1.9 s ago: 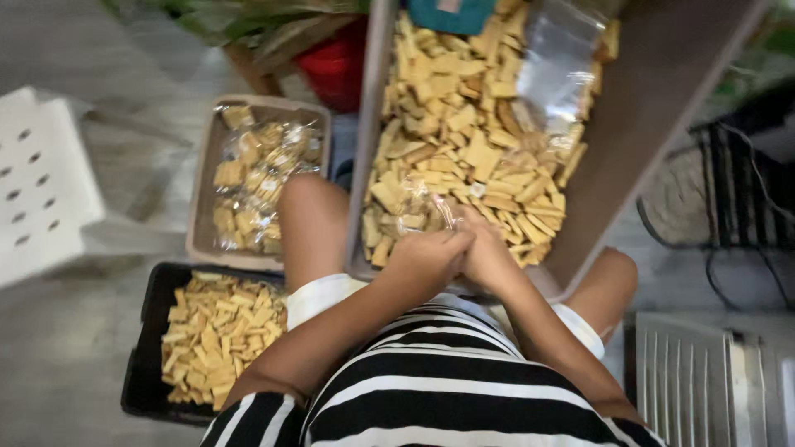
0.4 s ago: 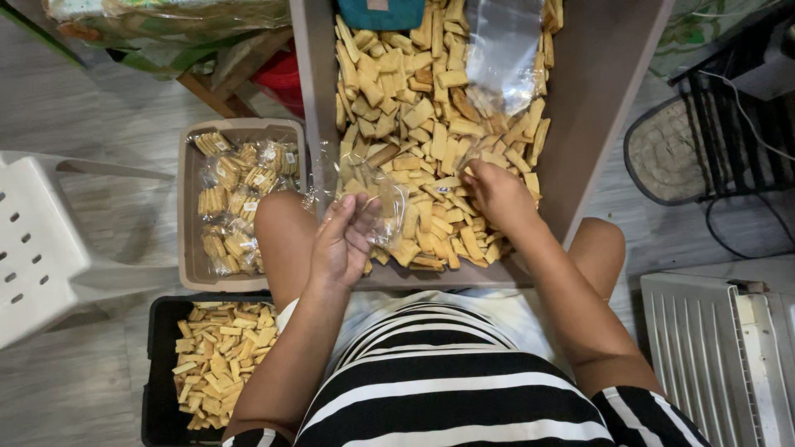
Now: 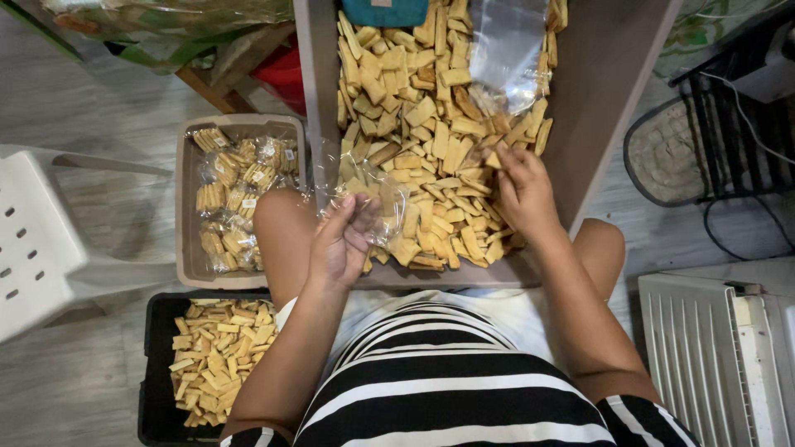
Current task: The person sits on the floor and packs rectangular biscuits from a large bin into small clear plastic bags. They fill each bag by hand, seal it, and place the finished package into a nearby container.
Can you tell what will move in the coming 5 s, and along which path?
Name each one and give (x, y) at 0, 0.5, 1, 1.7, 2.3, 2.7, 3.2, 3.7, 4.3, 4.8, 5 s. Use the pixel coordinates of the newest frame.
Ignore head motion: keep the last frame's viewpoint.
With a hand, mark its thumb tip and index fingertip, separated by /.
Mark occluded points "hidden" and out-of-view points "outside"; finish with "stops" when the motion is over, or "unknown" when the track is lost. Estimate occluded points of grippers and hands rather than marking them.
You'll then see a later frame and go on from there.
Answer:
clear plastic bag: (366, 201) (385, 208) (422, 209) (439, 209) (427, 204) (393, 180) (385, 182) (400, 183) (425, 208) (422, 212) (410, 200)
small bunch of rectangular biscuits: hidden (476, 186) (435, 213) (429, 202) (402, 203) (352, 184) (359, 197) (378, 198) (411, 220) (408, 227) (396, 222)
rectangular biscuit: hidden hidden hidden hidden hidden hidden hidden (472, 193) (424, 203) (406, 213) (387, 200)
left hand: (348, 202)/(350, 200) (365, 201)/(372, 198) (410, 204)/(405, 187) (426, 213)/(430, 199) (398, 200)/(401, 183) (348, 187)/(343, 169) (348, 197)/(347, 187) (356, 192)/(362, 183) (400, 205)/(409, 193) (404, 208)/(416, 195) (388, 198)/(392, 185)
right hand: (499, 174)/(497, 152) (479, 195)/(488, 180) (438, 229)/(440, 204) (441, 224)/(441, 200) (443, 222)/(432, 197) (462, 176)/(458, 169) (455, 186)/(464, 174) (497, 196)/(494, 184) (465, 209)/(453, 200) (446, 217)/(431, 208) (457, 201)/(449, 189)

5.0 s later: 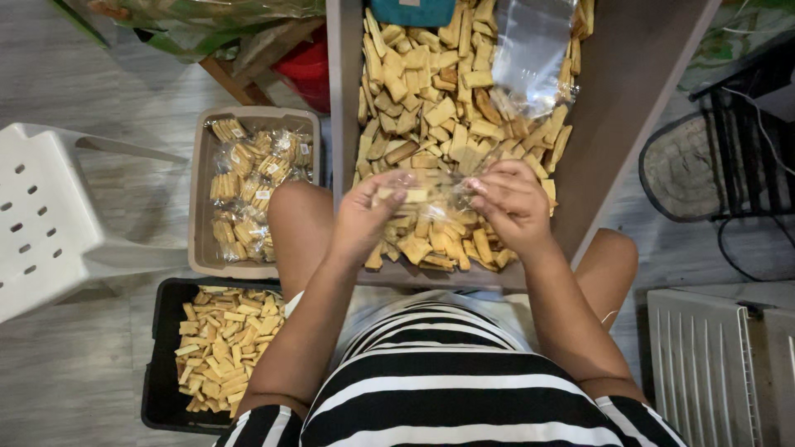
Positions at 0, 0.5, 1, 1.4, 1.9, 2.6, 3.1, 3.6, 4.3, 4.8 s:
clear plastic bag: (425, 196) (410, 185) (407, 185) (412, 186) (440, 212) (443, 220) (425, 193) (418, 191) (446, 221) (422, 197)
small bunch of rectangular biscuits: (410, 216) (383, 203) (383, 203) (387, 206) hidden hidden hidden hidden hidden hidden
rectangular biscuit: (402, 195) (381, 189) (382, 191) (386, 193) (416, 214) hidden hidden hidden hidden hidden
rectangular biscuit: hidden hidden hidden (457, 227) (459, 208) (417, 208) (393, 190) (390, 188) hidden hidden
rectangular biscuit: hidden hidden hidden hidden hidden hidden hidden (447, 202) (433, 209) (396, 190)
left hand: (404, 193)/(408, 180) (367, 184)/(374, 177) (368, 186)/(374, 178) (372, 188)/(378, 180) (406, 207)/(414, 192) (419, 209)/(430, 193) (396, 194)/(401, 180) (385, 194)/(385, 181) (433, 218)/(442, 201) (398, 196)/(403, 179)
right hand: (472, 199)/(465, 187) (435, 233)/(441, 217) (461, 208)/(455, 196) (471, 220)/(466, 207) (472, 226)/(474, 209) (452, 226)/(434, 206) (470, 195)/(464, 178) (474, 204)/(475, 194) (463, 222)/(455, 213) (477, 238)/(488, 228)

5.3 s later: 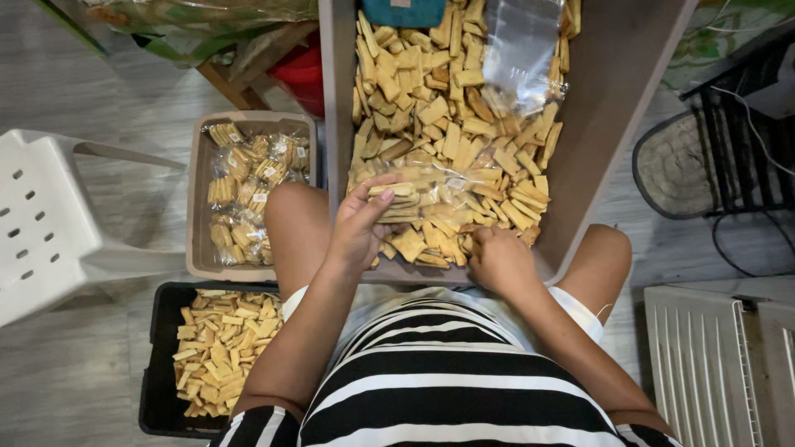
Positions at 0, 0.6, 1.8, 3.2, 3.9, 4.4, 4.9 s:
clear plastic bag: (416, 196) (422, 203) (463, 240) (414, 211) (450, 219) (454, 220) (360, 185)
rectangular biscuit: hidden (493, 198) (447, 231) (382, 194) hidden hidden hidden
rectangular biscuit: hidden hidden hidden hidden (429, 206) (437, 206) (325, 175)
left hand: (386, 193)/(393, 180) (389, 196)/(398, 183) (445, 243)/(455, 220) (384, 205)/(385, 186) (426, 213)/(432, 200) (435, 223)/(435, 184) (336, 193)/(323, 157)
right hand: (476, 252)/(478, 239) (515, 211)/(512, 194) (476, 245)/(477, 240) (469, 230)/(466, 215) (472, 226)/(478, 215) (465, 227)/(480, 221) (409, 231)/(407, 217)

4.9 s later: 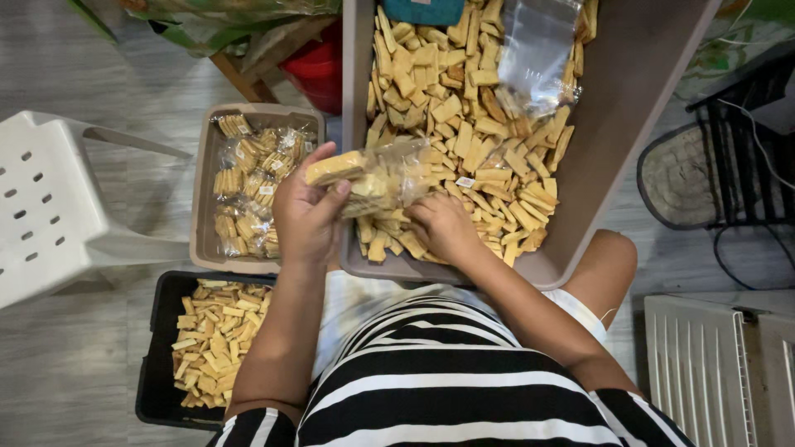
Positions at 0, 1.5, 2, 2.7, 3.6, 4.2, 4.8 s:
clear plastic bag: (370, 178) (414, 210) (411, 216) (295, 177) (298, 181) (310, 183) (379, 194)
rectangular biscuit: hidden (398, 193) (390, 201) (262, 172) (270, 173) (281, 174) (347, 181)
left hand: (346, 185)/(334, 148) (409, 213)/(391, 178) (395, 219)/(377, 174) (286, 192)/(244, 155) (294, 192)/(256, 156) (303, 193)/(268, 157) (362, 204)/(341, 165)
right hand: (415, 227)/(414, 213) (445, 230)/(427, 215) (443, 233)/(435, 220) (396, 219)/(392, 188) (391, 207)/(371, 203) (414, 219)/(388, 191) (478, 190)/(487, 173)

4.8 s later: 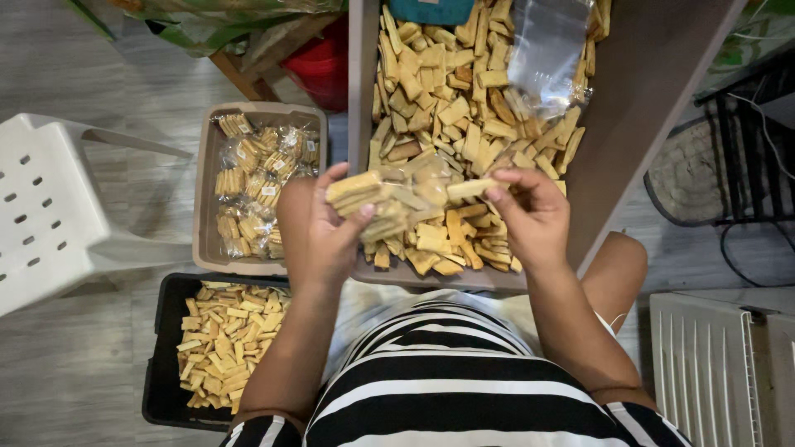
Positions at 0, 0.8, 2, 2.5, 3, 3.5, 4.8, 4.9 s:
clear plastic bag: (385, 199) (424, 227) (439, 247) (395, 202) (355, 188) (362, 193) (417, 212) (416, 210)
rectangular biscuit: (473, 189) (400, 207) (433, 232) (370, 185) (323, 177) (336, 180) hidden hidden
left hand: (368, 209)/(346, 169) (410, 236)/(398, 187) (439, 266)/(438, 218) (386, 207)/(366, 170) (341, 195)/(324, 165) (349, 198)/(335, 170) (414, 220)/(402, 180) (415, 219)/(402, 181)
right hand: (485, 195)/(494, 178) (461, 235)/(463, 223) (461, 260)/(458, 225) (453, 180)/(449, 172) (445, 169)/(445, 164) (435, 165)/(435, 160) (431, 220)/(433, 213) (429, 220)/(428, 211)

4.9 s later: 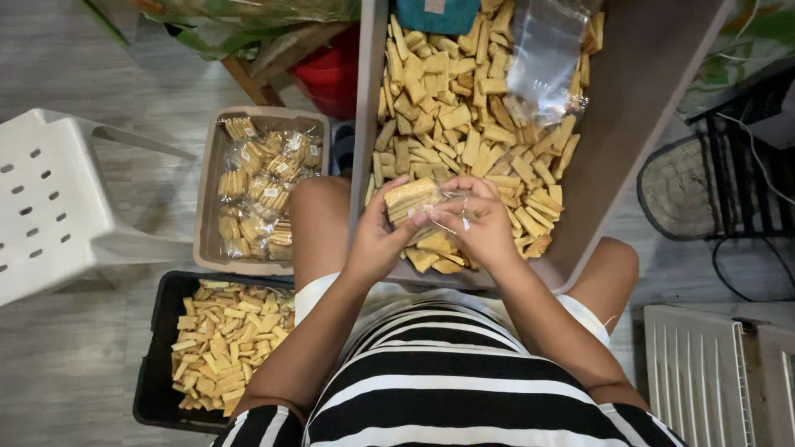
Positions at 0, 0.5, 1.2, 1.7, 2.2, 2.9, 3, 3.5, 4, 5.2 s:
clear plastic bag: (422, 209) (338, 173) (246, 239) stops
clear plastic bag: hidden (492, 187) (499, 173) (458, 204) (461, 223) (457, 229) (452, 237) (457, 250) (443, 244) (368, 183)
rectangular biscuit: (411, 190) (313, 152) hidden hidden hidden hidden hidden hidden hidden hidden
left hand: (420, 218)/(409, 182) (323, 179)/(308, 153) (247, 158)/(226, 152) (461, 217)/(465, 205) (456, 227)/(458, 226) (448, 235)/(449, 233) (451, 237)/(444, 235) (453, 252)/(458, 227) (456, 232)/(443, 194) (358, 181)/(353, 180)
right hand: (433, 220)/(433, 211) (493, 181)/(499, 171) (512, 176)/(512, 165) (470, 199)/(466, 193) (471, 216)/(461, 208) (451, 229)/(453, 228) (447, 236)/(450, 231) (458, 231)/(471, 226) (458, 248)/(455, 239) (434, 227)/(429, 213)

